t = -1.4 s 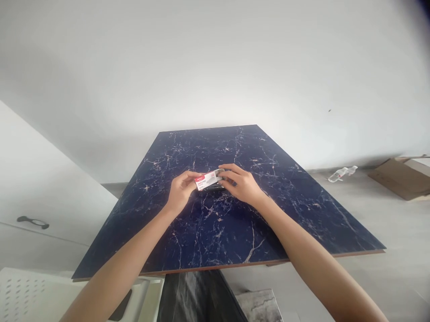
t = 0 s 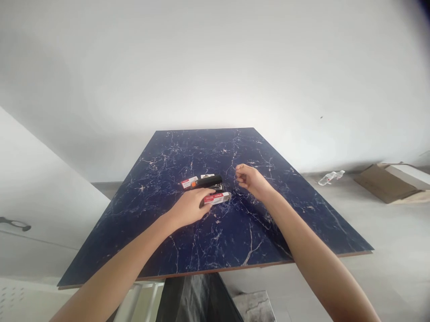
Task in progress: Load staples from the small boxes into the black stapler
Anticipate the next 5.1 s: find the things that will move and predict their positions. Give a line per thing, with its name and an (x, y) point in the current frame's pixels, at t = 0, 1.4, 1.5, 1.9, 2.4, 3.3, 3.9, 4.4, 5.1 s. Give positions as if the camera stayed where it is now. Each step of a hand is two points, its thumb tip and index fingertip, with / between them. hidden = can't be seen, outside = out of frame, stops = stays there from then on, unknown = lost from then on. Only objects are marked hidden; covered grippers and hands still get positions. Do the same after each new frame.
red and white staple box: (216, 199) (212, 196) (212, 197) (208, 207) stops
strip of metal staples: (236, 172) hidden hidden (229, 178) (223, 181) (236, 178) (228, 180) (224, 184) (222, 183)
left hand: (212, 203)/(215, 190) (214, 201)/(220, 189) (214, 202)/(219, 192) (200, 184)/(203, 181) (193, 183)/(196, 180) (189, 178)/(192, 178) (184, 172)/(187, 172) (200, 185)/(201, 174) (199, 186)/(202, 179)
right hand: (234, 171)/(236, 171) (222, 200)/(224, 196) (224, 187)/(224, 187) (229, 179)/(228, 176) (226, 183)/(222, 182) (238, 176)/(234, 173) (231, 180)/(229, 176) (228, 184)/(226, 184) (225, 185)/(224, 184)

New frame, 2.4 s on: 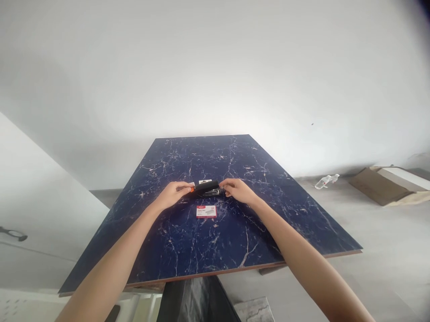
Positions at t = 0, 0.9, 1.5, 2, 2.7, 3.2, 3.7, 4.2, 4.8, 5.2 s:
strip of metal staples: (220, 186) (232, 183) (225, 185) (221, 189) (219, 189) (219, 189) (219, 191) hidden hidden hidden
left hand: (191, 189)/(194, 186) (188, 184)/(190, 184) (183, 178)/(185, 178) (198, 191)/(198, 180) (197, 191)/(199, 185) (198, 191)/(200, 185) (198, 191)/(200, 185) (197, 192)/(200, 185) (196, 197)/(196, 185) (198, 198)/(197, 186)
right hand: (223, 188)/(219, 187) (234, 181)/(231, 178) (227, 186)/(226, 182) (225, 189)/(223, 189) (222, 190)/(221, 189) (220, 190)/(220, 189) (222, 192)/(221, 191) (225, 190)/(221, 187) (230, 197)/(226, 200) (225, 198)/(226, 199)

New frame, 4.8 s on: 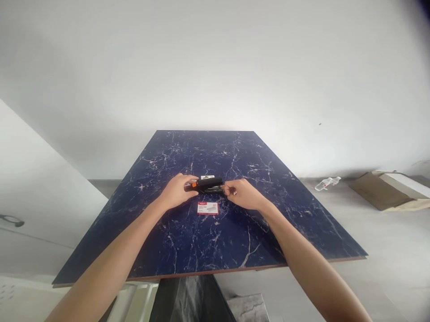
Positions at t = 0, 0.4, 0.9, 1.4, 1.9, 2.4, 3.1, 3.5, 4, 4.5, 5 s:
black stapler with orange button: (208, 184) (204, 183) (215, 187) (215, 187) (215, 187) (215, 187) (215, 187) (215, 187) (216, 186) (263, 165) (273, 168)
red and white staple box: (208, 207) (208, 207) (208, 207) (195, 185) (194, 190) (200, 195) (206, 194) (206, 194) (206, 203) (255, 177) (264, 178)
red and white staple box: (189, 182) (189, 182) (189, 182) (198, 190) (197, 195) (201, 202) (206, 204) (206, 204) (206, 207) hidden hidden
small white box with dark print: (207, 177) (207, 177) (207, 177) (207, 177) (207, 177) (207, 177) (206, 178) (207, 179) (208, 187) (259, 168) (280, 167)
left hand: (197, 192)/(198, 180) (199, 193)/(199, 181) (215, 205)/(214, 186) (194, 193)/(195, 184) (199, 200)/(198, 181) (197, 208)/(207, 187) (198, 182)/(201, 176) (203, 187)/(206, 181) (208, 208)/(206, 179) (258, 187)/(254, 161) (274, 178)/(268, 154)
right hand: (233, 195)/(229, 197) (228, 196)/(229, 197) (227, 188)/(226, 188) (228, 187)/(226, 188) (227, 189)/(224, 190) (226, 190)/(223, 191) (225, 191)/(222, 192) (225, 191)/(221, 192) (216, 192)/(221, 188) (261, 173)/(263, 171) (288, 168)/(287, 164)

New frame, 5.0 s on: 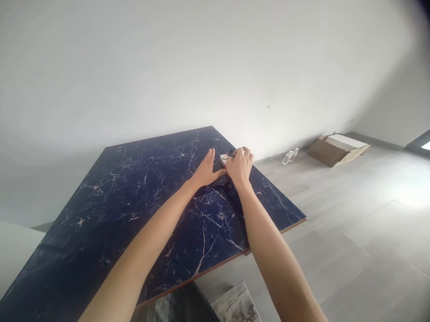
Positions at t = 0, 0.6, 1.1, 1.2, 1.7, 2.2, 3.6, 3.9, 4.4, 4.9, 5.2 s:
black stapler with orange button: (218, 163) (228, 165) (228, 165) (228, 165) (228, 165) (234, 168) (80, 207) (85, 206) (84, 207) (70, 215) (57, 218)
red and white staple box: (213, 175) (222, 174) (222, 174) (222, 174) (222, 174) hidden hidden hidden hidden hidden hidden
small white box with dark print: (224, 160) (215, 165) (215, 165) (215, 165) (215, 165) (216, 161) (92, 196) stops
left hand: (225, 171)/(216, 149) (170, 204)/(172, 185) (173, 219)/(175, 194) (170, 218)/(171, 191) (172, 222)/(172, 194) (139, 198)/(144, 184) (87, 197)/(102, 196) (91, 197)/(100, 190) (113, 206)/(112, 198) (104, 210)/(108, 195) (102, 204)/(107, 194)
right hand: (234, 158)/(232, 155) (172, 214)/(164, 182) (164, 236)/(160, 193) (163, 232)/(159, 190) (167, 233)/(164, 194) (209, 162)/(218, 145) (118, 194)/(117, 188) (124, 198)/(114, 184) (134, 189)/(127, 188) (134, 194)/(127, 195) (134, 191)/(129, 190)

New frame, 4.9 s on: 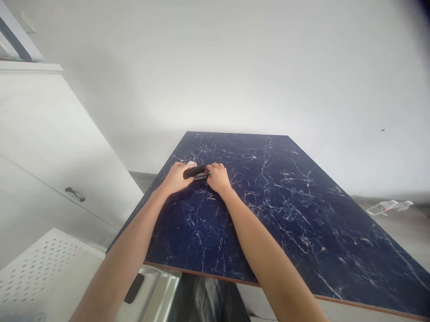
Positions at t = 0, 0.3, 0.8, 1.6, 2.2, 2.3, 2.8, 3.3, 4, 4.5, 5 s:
red and white staple box: hidden hidden hidden hidden hidden (179, 172) (177, 170) (197, 180) (197, 185) (204, 181) (212, 172)
left hand: (191, 179)/(196, 168) (193, 174)/(195, 167) (182, 165)/(185, 164) (193, 175)/(192, 173) (184, 165)/(186, 165) (178, 166)/(181, 164) (178, 170)/(178, 166) (198, 176)/(196, 176) (195, 194)/(193, 191) (199, 188)/(206, 181) (206, 176)/(209, 167)
right hand: (213, 175)/(206, 174) (214, 173)/(210, 170) (222, 175)/(217, 171) (210, 177)/(203, 175) (213, 174)/(207, 170) (214, 173)/(208, 169) (205, 182)/(202, 173) (219, 177)/(213, 170) (207, 183)/(205, 182) (220, 172)/(217, 178) (214, 171)/(211, 175)

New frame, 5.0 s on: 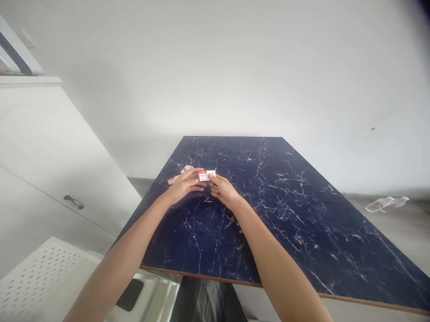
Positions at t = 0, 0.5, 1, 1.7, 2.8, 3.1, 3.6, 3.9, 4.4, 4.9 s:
black stapler with orange button: (183, 179) (183, 179) (183, 179) (183, 179) (183, 179) (183, 179) (195, 173) (201, 175) (252, 192) (253, 193)
red and white staple box: (207, 175) (199, 171) (202, 172) (201, 171) (196, 187) (193, 189) (193, 189) (194, 189) (231, 207) (233, 207)
small white box with dark print: (187, 168) (187, 168) (187, 168) (187, 168) (187, 168) (187, 168) (189, 167) (194, 168) (241, 183) (242, 184)
left hand: (201, 179)/(204, 170) (196, 173)/(195, 169) (200, 174)/(197, 170) (200, 174)/(197, 169) (197, 179)/(197, 180) (175, 171)/(180, 165) (193, 181)/(190, 168) (195, 181)/(193, 171) (237, 199)/(240, 184) (236, 197)/(236, 181)
right hand: (208, 173)/(207, 177) (219, 178)/(219, 172) (218, 167)/(219, 166) (215, 170)/(212, 169) (204, 186)/(202, 183) (215, 176)/(212, 174) (261, 176)/(257, 174) (251, 179)/(245, 178) (255, 187)/(248, 186) (256, 201)/(255, 199)

